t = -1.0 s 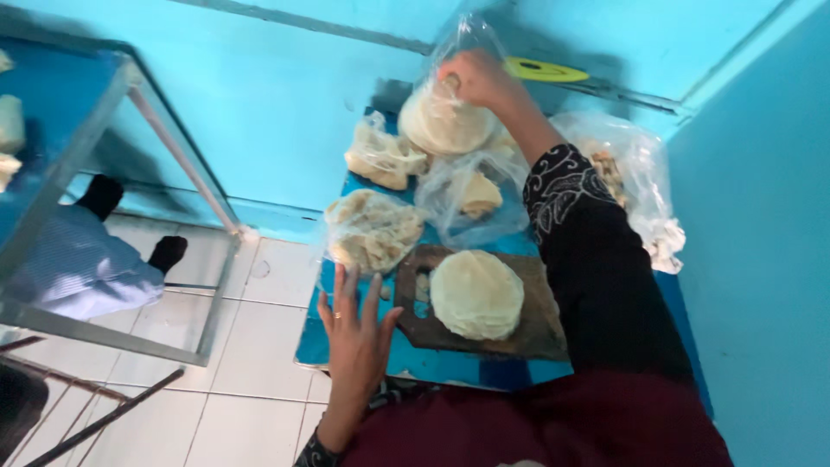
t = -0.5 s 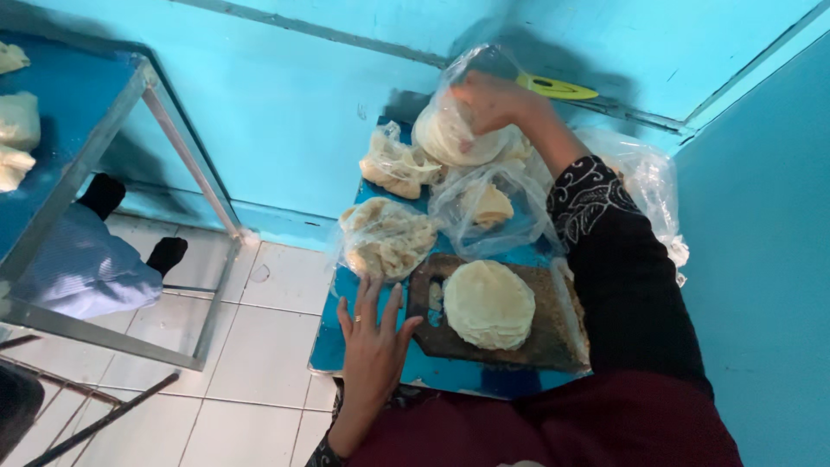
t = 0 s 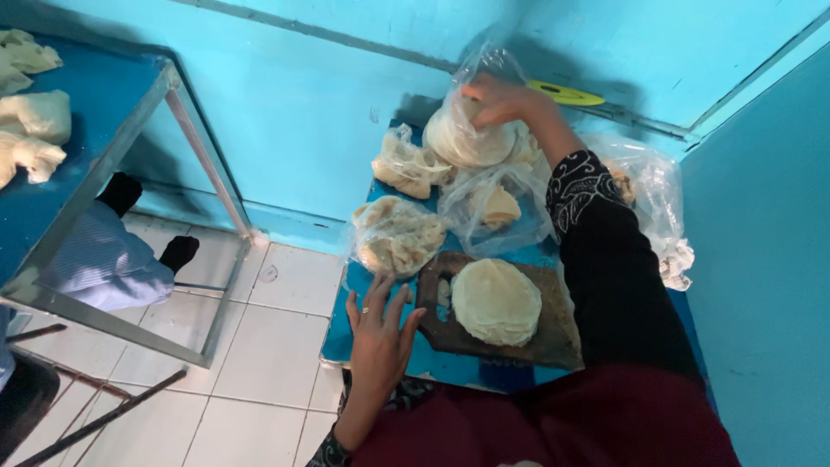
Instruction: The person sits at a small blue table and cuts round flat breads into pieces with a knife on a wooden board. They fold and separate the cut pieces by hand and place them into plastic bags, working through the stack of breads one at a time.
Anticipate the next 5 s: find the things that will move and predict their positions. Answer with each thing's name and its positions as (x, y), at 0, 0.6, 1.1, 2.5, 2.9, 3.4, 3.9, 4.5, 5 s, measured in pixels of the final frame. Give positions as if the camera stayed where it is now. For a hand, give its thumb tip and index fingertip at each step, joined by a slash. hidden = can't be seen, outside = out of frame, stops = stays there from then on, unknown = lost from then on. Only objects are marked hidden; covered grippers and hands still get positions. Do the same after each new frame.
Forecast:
small stack of round flatbreads: (467, 128) (471, 133) (473, 131) hidden (471, 336) (416, 342) (441, 341) (473, 324) (475, 319)
left hand: (422, 310)/(405, 289) (418, 308)/(405, 290) (418, 310)/(406, 294) (399, 314)/(388, 292) (380, 339)/(460, 304) (374, 389)/(424, 345) (390, 379)/(443, 334) (480, 377)/(477, 328) (475, 367)/(472, 324)
right hand: (457, 138)/(436, 91) (461, 143)/(450, 104) (456, 122)/(433, 101) unknown

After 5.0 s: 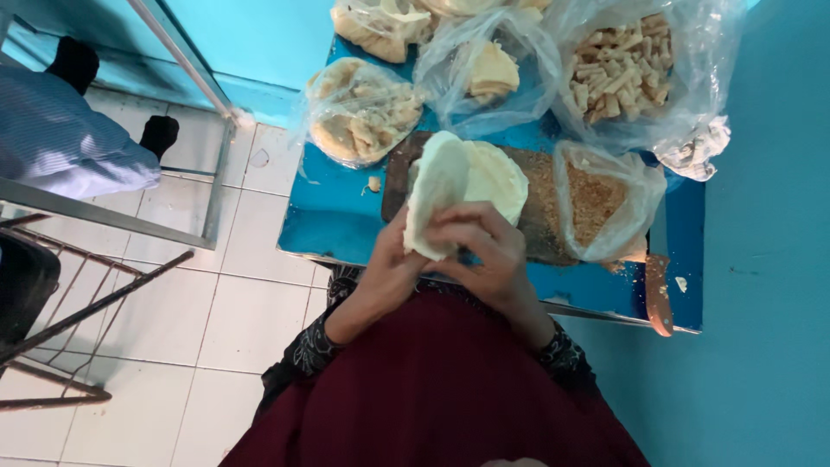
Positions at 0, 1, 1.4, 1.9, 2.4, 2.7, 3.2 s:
left hand: (437, 244)/(437, 201) (418, 236)/(429, 199) (422, 242)/(434, 204) (422, 244)/(439, 200) (421, 249)/(440, 203) (441, 268)/(445, 208) (441, 259)/(436, 185)
right hand: (431, 261)/(441, 232) (442, 263)/(448, 243) (452, 250)/(450, 243) (446, 267)/(448, 250) (442, 270)/(446, 255) (461, 245)/(463, 236) (455, 245)/(460, 226)

